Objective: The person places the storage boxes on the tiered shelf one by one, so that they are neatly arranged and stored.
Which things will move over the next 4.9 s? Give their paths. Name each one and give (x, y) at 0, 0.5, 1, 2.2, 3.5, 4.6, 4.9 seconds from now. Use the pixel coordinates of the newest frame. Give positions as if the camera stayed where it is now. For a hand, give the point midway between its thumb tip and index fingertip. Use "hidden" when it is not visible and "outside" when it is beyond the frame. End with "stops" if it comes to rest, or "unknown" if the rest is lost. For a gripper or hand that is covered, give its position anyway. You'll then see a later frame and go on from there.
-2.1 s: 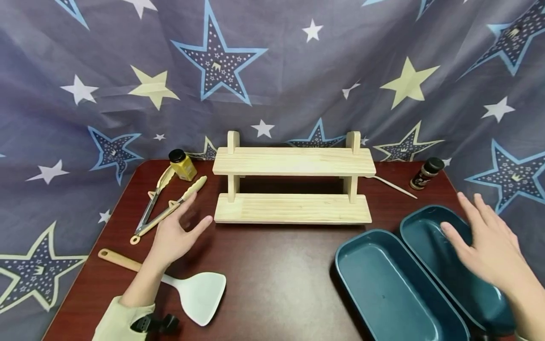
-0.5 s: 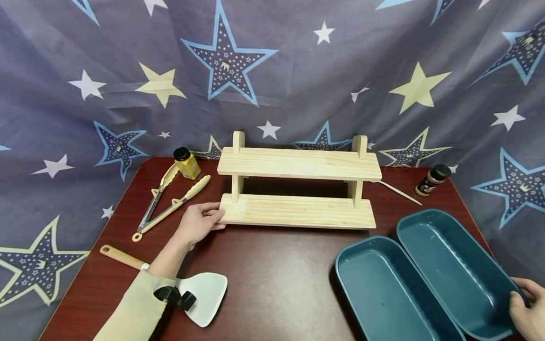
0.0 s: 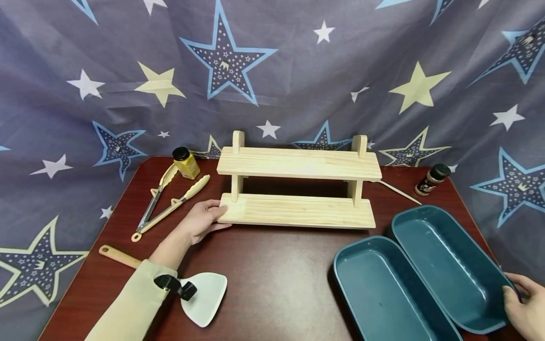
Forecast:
teal plastic storage box: (451, 268) (448, 261) (442, 230) (407, 184) (332, 154) (298, 153) (294, 153)
two-tier wooden shelf: (298, 186) (288, 185) stops
left hand: (223, 204) (216, 205) (211, 204) (213, 210) stops
right hand: (498, 281) (501, 270) (494, 237) (458, 175) (376, 140) (337, 137) (334, 137)

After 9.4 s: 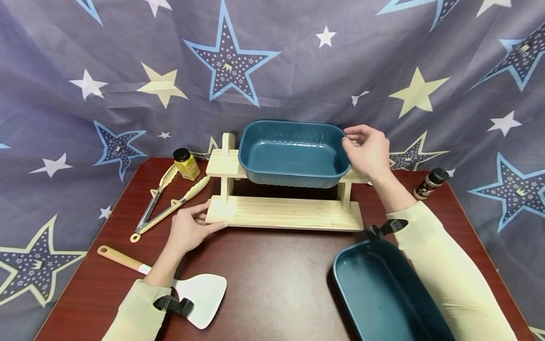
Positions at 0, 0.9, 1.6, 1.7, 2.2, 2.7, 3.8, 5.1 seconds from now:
right hand: (337, 135) (336, 134) (341, 132) (346, 132) (380, 147) (416, 188) (440, 285) unknown

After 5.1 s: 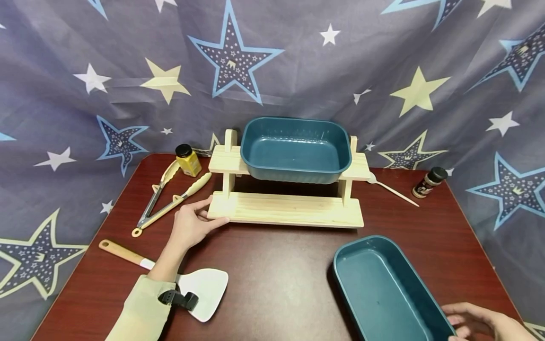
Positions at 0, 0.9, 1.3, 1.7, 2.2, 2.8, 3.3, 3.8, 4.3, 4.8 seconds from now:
teal plastic storage box: (392, 297) hidden hidden (391, 290) (381, 274) (362, 256) (345, 247) (335, 239) (321, 233) (312, 230)

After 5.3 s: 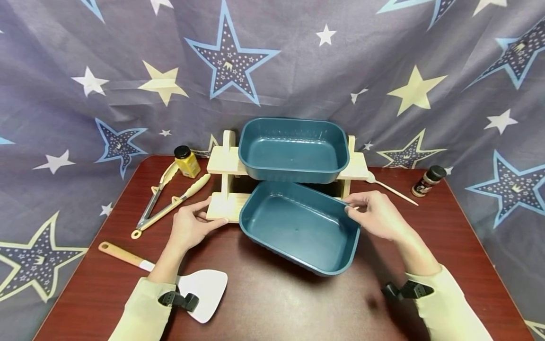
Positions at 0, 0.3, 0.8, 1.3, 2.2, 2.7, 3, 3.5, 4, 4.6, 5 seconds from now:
teal plastic storage box: (300, 227) (295, 224) (290, 216) (286, 211) (284, 212) (284, 212) (284, 212) (285, 209) (285, 208) (288, 203) (288, 202)
right hand: (338, 206) (332, 200) (326, 193) (323, 189) (329, 200) (328, 202) (329, 199) (327, 197) (328, 196) (330, 189) (330, 188)

